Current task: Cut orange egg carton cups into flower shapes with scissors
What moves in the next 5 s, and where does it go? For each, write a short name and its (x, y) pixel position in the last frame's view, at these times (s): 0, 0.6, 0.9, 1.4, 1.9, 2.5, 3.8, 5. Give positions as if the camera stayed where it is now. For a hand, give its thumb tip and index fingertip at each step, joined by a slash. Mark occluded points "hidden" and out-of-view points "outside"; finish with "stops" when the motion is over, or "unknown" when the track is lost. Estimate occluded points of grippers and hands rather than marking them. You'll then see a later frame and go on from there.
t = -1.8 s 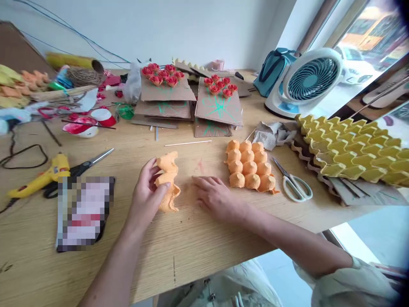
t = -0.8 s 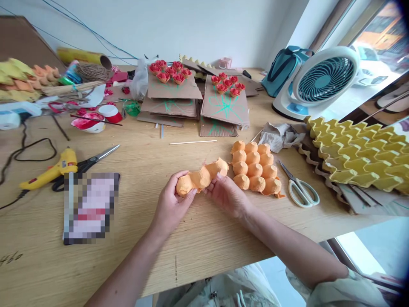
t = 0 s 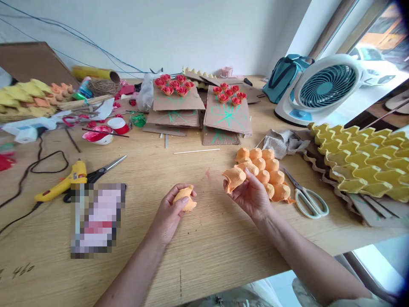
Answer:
white-handled scissors: (303, 194) (303, 194) (303, 194) (303, 194) (303, 194) (303, 194) (293, 198) (229, 174)
orange egg carton cup: (185, 198) (199, 206) hidden hidden hidden (200, 204) (200, 204) (200, 193)
orange egg carton cup: (230, 182) (212, 196) (202, 205) (195, 216) (194, 224) (182, 194) (184, 204) hidden
orange egg carton cup: (238, 175) (229, 181) (222, 196) (218, 208) (225, 220) (218, 196) (225, 179) (225, 179)
left hand: (189, 197)/(191, 190) (206, 207)/(202, 185) (213, 216)/(204, 186) (206, 216)/(209, 199) (205, 230)/(210, 212) (185, 189)/(188, 184) (190, 196)/(193, 191) (203, 199)/(205, 185)
right hand: (243, 169)/(240, 169) (220, 188)/(213, 187) (207, 209)/(202, 199) (220, 215)/(220, 213) (234, 209)/(224, 210) (218, 185)/(216, 186) (295, 207)/(294, 205) (224, 187)/(230, 188)

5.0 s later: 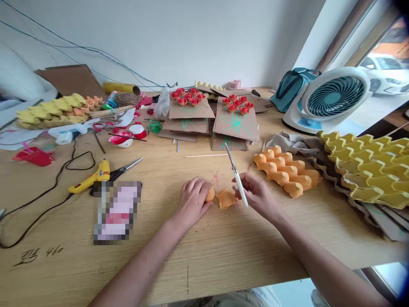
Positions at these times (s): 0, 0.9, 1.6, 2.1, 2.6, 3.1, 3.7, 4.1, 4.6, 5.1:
white-handled scissors: (237, 175) (251, 181) (234, 197) (235, 198) (236, 196) (233, 196) stops
orange egg carton cup: (209, 194) (220, 184) (207, 181) (212, 186) (211, 186) (206, 185) (202, 193) (206, 194) (212, 185) (218, 191)
left hand: (211, 200)/(214, 187) (224, 190)/(220, 177) (204, 186)/(206, 174) (213, 193)/(210, 175) (209, 188)/(209, 178) (198, 180)/(210, 181) (194, 176)/(206, 185) (195, 177)/(212, 185) (210, 190)/(212, 179) (217, 198)/(218, 183)
right hand: (233, 188)/(238, 189) (244, 189)/(247, 187) (231, 208)/(242, 208) (231, 207)/(242, 208) (233, 204)/(242, 206) (231, 206)/(240, 206) (233, 207)/(239, 204) (233, 208)/(241, 210) (233, 207)/(241, 208) (230, 208)/(239, 205)

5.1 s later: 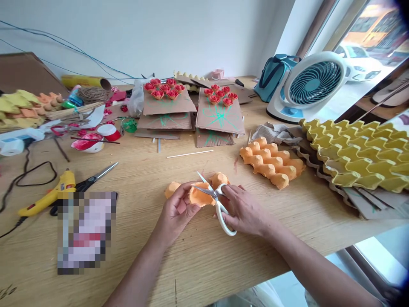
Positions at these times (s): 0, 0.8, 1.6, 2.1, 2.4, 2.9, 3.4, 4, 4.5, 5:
white-handled scissors: (217, 200) (217, 201) (218, 202) (218, 201) (218, 203) (217, 202) (216, 201) (217, 204) (221, 197) (209, 203)
orange egg carton cup: (201, 195) (198, 194) (195, 195) (201, 200) (197, 199) (193, 197) (197, 200) (194, 200) (195, 187) (187, 192)
left hand: (200, 204)/(201, 186) (190, 201)/(193, 184) (186, 200)/(192, 185) (194, 207)/(196, 189) (188, 203)/(193, 187) (189, 204)/(190, 185) (195, 204)/(197, 190) (186, 201)/(191, 188) (182, 205)/(191, 178) (197, 199)/(187, 179)
right hand: (217, 211)/(226, 206) (217, 212)/(230, 212) (216, 213)/(231, 214) (215, 213)/(225, 211) (215, 214)/(230, 214) (215, 213)/(231, 214) (215, 214)/(225, 211) (215, 216)/(229, 215) (217, 208)/(231, 210) (201, 209)/(213, 210)

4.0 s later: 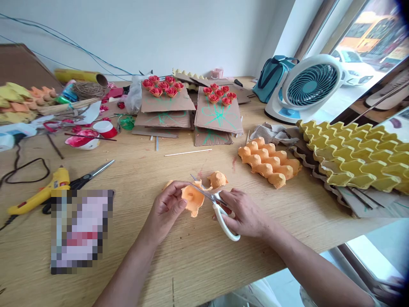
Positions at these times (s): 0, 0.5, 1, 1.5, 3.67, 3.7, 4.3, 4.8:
white-handled scissors: (215, 202) (219, 196) (208, 201) (215, 200) hidden hidden (215, 194) (208, 201)
orange egg carton cup: (192, 199) (194, 185) (186, 191) (191, 191) hidden hidden (201, 178) (189, 184)
left hand: (184, 199)/(190, 187) (181, 203)/(189, 176) (195, 198)/(186, 177) (198, 197)/(192, 179) unknown
right hand: (213, 215)/(227, 214) (215, 206)/(229, 208) (199, 207)/(211, 209) (205, 208)/(214, 207) unknown

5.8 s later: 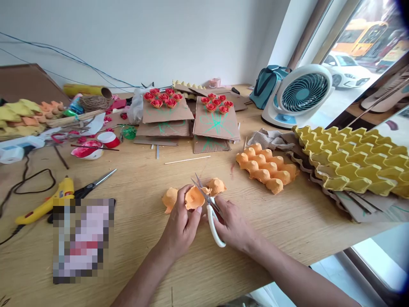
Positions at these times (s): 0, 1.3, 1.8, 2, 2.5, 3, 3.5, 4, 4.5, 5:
white-handled scissors: (210, 206) (214, 203) (213, 209) (211, 209) (211, 205) (211, 206) (211, 210) (214, 218) (211, 212) (211, 216)
orange egg carton cup: (194, 198) (181, 199) (183, 199) (182, 201) (185, 203) (190, 205) stops
left hand: (198, 205)/(196, 188) (187, 203)/(188, 189) (176, 197)/(187, 189) (174, 197)/(187, 195) (182, 198)/(190, 205) (188, 204)/(193, 211) (187, 205)/(194, 208) (185, 203)/(196, 201) (186, 202)/(193, 210) (185, 203)/(197, 203)
right hand: (206, 214)/(215, 216) (209, 211)/(218, 219) (212, 219)/(223, 218) (213, 217)/(220, 214) (218, 211)/(221, 210) (214, 214)/(219, 209) (213, 218)/(221, 215) (209, 229)/(223, 227) (213, 222)/(219, 217) (211, 225)/(223, 222)

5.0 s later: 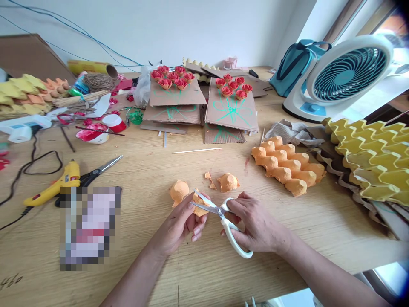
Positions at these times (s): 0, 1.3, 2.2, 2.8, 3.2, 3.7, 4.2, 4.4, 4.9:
white-handled scissors: (223, 216) (223, 220) (232, 209) (226, 207) (225, 209) (220, 213) (217, 218) stops
orange egg carton cup: (201, 204) (202, 202) (190, 195) (190, 193) (188, 195) (183, 199) (181, 205) stops
left hand: (196, 201)/(209, 201) (194, 205)/(206, 189) (194, 203)/(194, 182) (194, 204)/(189, 184) (191, 200)/(192, 181) (191, 196)/(190, 191) (188, 199)/(190, 199) (190, 198)/(190, 198) (191, 194)/(189, 197)
right hand: (223, 226)/(237, 225) (223, 232)/(237, 230) (226, 219)/(233, 228) (225, 217)/(237, 221) (228, 218)/(237, 221) (221, 225)/(231, 228) (219, 229)/(229, 233) (218, 229)/(227, 232) (219, 230)/(231, 236)

